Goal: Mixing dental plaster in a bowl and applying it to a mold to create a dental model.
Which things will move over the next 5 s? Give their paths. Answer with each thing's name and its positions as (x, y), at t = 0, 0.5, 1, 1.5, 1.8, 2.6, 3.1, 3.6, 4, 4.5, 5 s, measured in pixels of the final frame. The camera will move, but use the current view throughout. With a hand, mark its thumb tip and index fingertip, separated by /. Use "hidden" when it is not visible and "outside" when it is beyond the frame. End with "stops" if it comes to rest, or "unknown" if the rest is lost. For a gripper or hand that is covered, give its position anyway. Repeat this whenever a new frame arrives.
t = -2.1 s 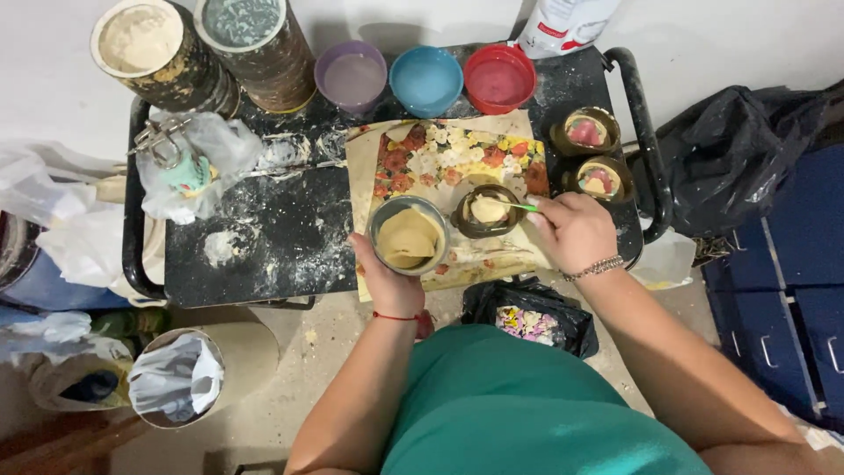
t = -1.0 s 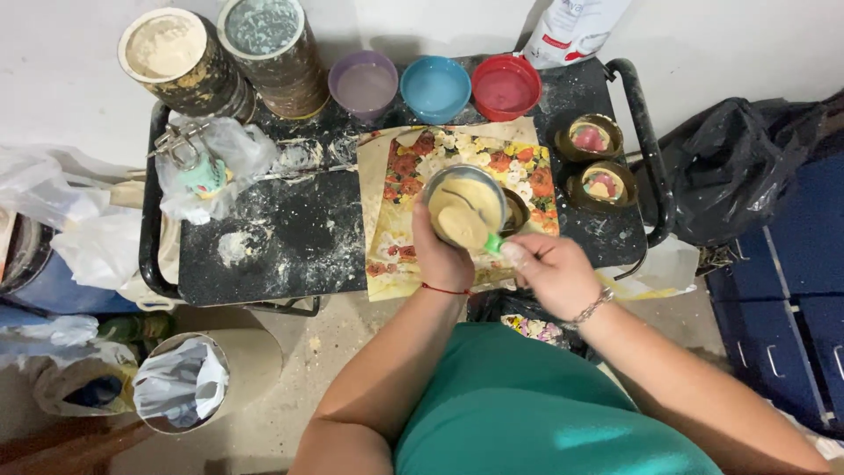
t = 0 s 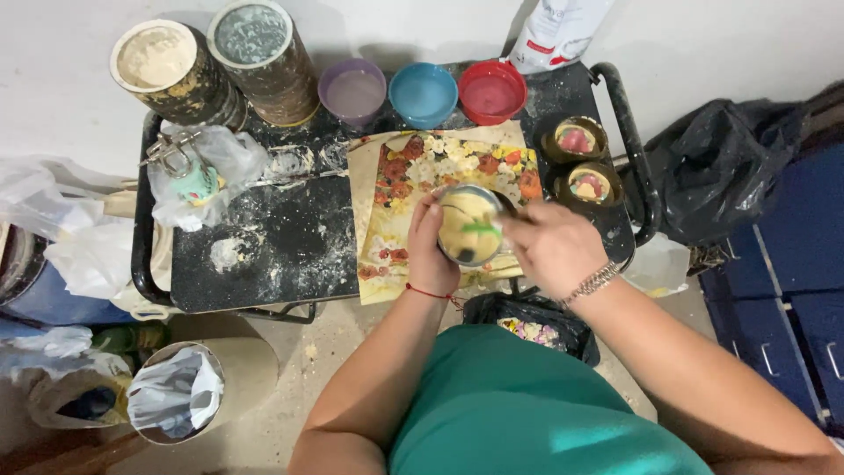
gray mixing bowl: (470, 226) (463, 222) (416, 214) (407, 221) (414, 219) (444, 230) (468, 238) (516, 239) (526, 224) (510, 221) (497, 214)
green spatula: (485, 228) (488, 249) (524, 210) (512, 214) (512, 210) (526, 229) (514, 227) (531, 210) (553, 203) (519, 235) (513, 222)
left hand: (440, 207)/(443, 194) (447, 211)/(440, 190) (371, 207)/(394, 193) (358, 212)/(377, 196) (368, 213)/(386, 197) (410, 203)/(433, 208) (450, 215)/(452, 193) (500, 262)/(493, 201) (517, 208)/(512, 181) (475, 198)/(490, 179) (470, 195)/(471, 170)
right hand: (512, 239)/(502, 227) (498, 266)/(493, 251) (532, 220)/(527, 211) (531, 223)/(520, 215) (530, 226)/(520, 216) (555, 239)/(546, 228) (547, 243)/(539, 229) (560, 219)/(557, 211) (585, 221)/(577, 211) (545, 263)/(542, 248) (532, 244)/(531, 231)

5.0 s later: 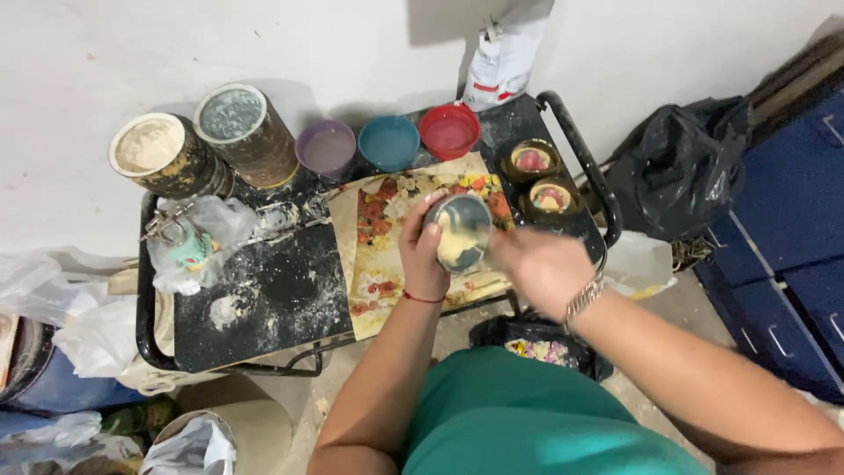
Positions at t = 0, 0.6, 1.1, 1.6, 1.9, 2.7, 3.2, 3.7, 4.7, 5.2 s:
gray mixing bowl: (460, 232) (452, 221) (410, 217) (378, 257) (397, 261) (328, 294) (281, 283) stops
green spatula: (477, 237) (480, 214) (463, 242) (483, 231) (457, 236) (414, 278) (297, 249) (273, 276) stops
left hand: (434, 219)/(433, 198) (429, 214)/(424, 192) (374, 213)/(383, 199) (337, 258)/(345, 245) (360, 254)/(374, 238) (300, 290)/(309, 275) (273, 309)/(267, 297) (320, 329)/(331, 333) (445, 246)/(428, 250) (438, 240)/(429, 247)
right hand: (497, 255)/(494, 243) (496, 238)/(493, 221) (480, 245)/(466, 244) (503, 237)/(489, 225) (485, 246)/(469, 236) (433, 273)/(431, 276) (307, 268)/(313, 256) (377, 251)/(368, 243) (478, 238)/(482, 234) (483, 246)/(487, 244)

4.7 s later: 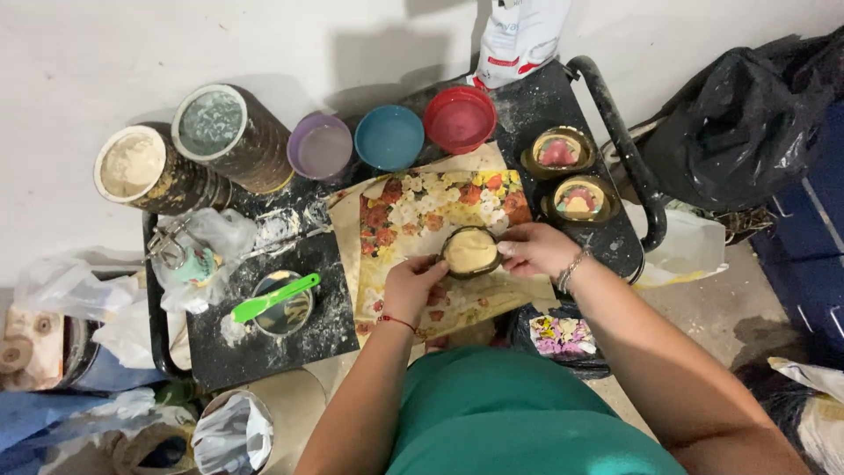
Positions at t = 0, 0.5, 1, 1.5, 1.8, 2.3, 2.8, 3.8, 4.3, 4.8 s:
left hand: (456, 265)/(439, 264) (448, 259)/(441, 261) (448, 252)/(435, 247) (453, 253)/(441, 248) (456, 254)/(446, 250) (457, 258)/(443, 250) (459, 257)/(450, 252) (466, 255)/(447, 247) (457, 254)/(441, 249) (455, 254)/(442, 251)
right hand: (496, 247)/(501, 237) (502, 256)/(507, 248) (506, 264)/(511, 256) (500, 258)/(503, 253) (507, 257)/(508, 249) (512, 258)/(511, 253) (514, 259)/(513, 255) (512, 257)/(515, 253) stops

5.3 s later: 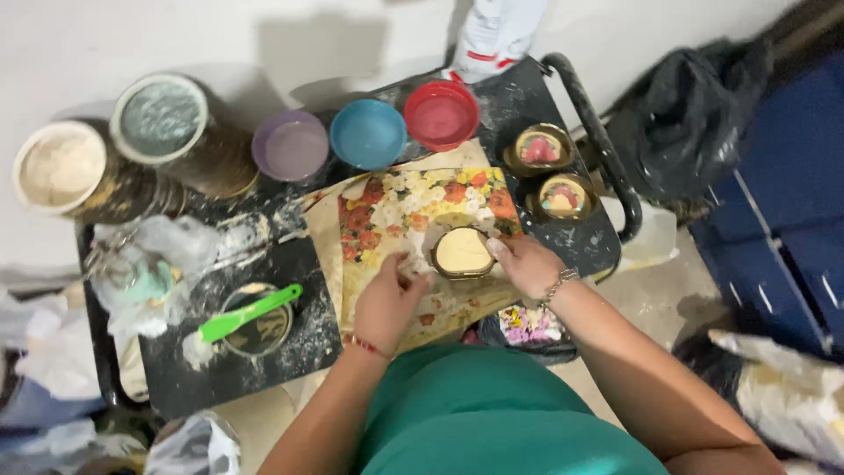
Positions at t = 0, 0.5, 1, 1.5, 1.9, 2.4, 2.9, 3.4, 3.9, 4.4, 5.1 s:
left hand: (428, 279)/(407, 260) (393, 373)/(369, 350) (292, 341)/(249, 282) (294, 330)/(251, 281) (297, 329)/(254, 277) (295, 331)/(254, 281) (302, 333)/(253, 279) (297, 333)/(255, 281) (305, 341)/(251, 287) (435, 262)/(422, 250) (437, 264)/(423, 257)
right hand: (492, 243)/(500, 255) (404, 232)/(426, 251) (322, 337)/(289, 324) (327, 335)/(298, 319) (449, 300)/(424, 282) (506, 302)/(493, 294) (339, 326)/(306, 315) (313, 361)/(272, 332) (410, 314)/(397, 291) (494, 256)/(499, 247) (494, 259)/(496, 255)

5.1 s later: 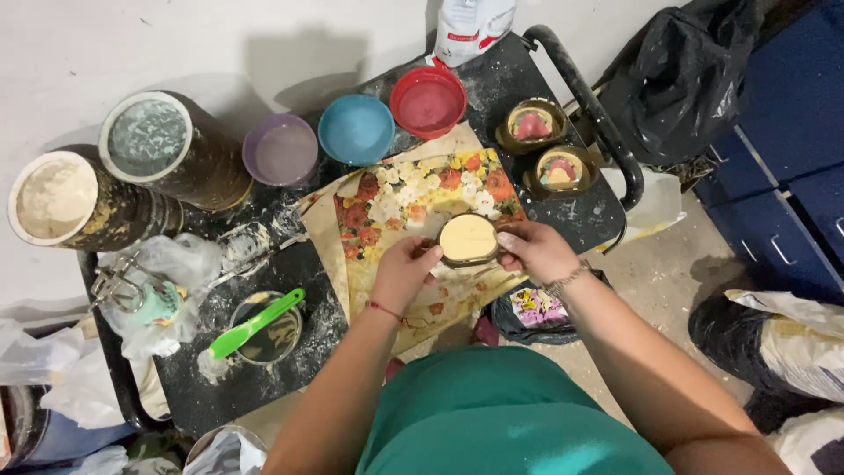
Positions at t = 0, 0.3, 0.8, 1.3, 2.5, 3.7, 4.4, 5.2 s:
left hand: (440, 244)/(425, 240) (439, 243)/(426, 240) (439, 246)/(430, 244) (441, 242)/(432, 243) (441, 244)/(430, 242) (404, 301)/(372, 264) (313, 350)/(253, 286) (305, 336)/(254, 281)
right hand: (497, 233)/(499, 229) (497, 234)/(499, 230) (498, 236)/(498, 232) (496, 235)/(495, 235) (500, 235)/(496, 232) (471, 215)/(498, 233) (322, 317)/(301, 310) (358, 302)/(337, 304)

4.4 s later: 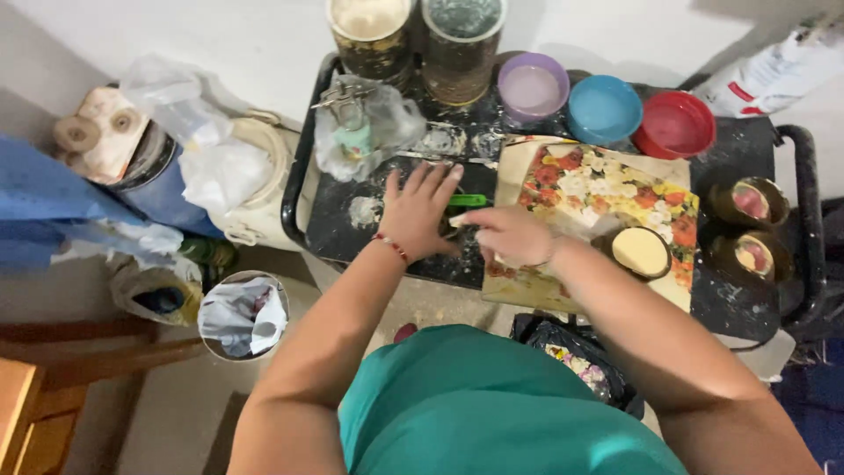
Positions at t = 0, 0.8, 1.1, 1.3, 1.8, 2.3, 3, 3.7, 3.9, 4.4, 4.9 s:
left hand: (455, 253)/(456, 170) (454, 238)/(462, 167) (459, 238)/(462, 167) (462, 239)/(462, 167) (470, 239)/(462, 168) (459, 238)/(457, 163) (462, 239)/(461, 163) (600, 243)/(583, 234) (602, 244)/(581, 234) (601, 245)/(583, 238) (603, 250)/(581, 242)
right hand: (482, 232)/(462, 217) (515, 240)/(491, 232) (601, 268)/(581, 246) (612, 290)/(590, 260) (699, 268)/(679, 247) (466, 255)/(445, 223) (504, 264)/(490, 222) (653, 268)/(650, 263) (648, 267)/(644, 263) (649, 273)/(643, 270) (652, 274)/(642, 275)

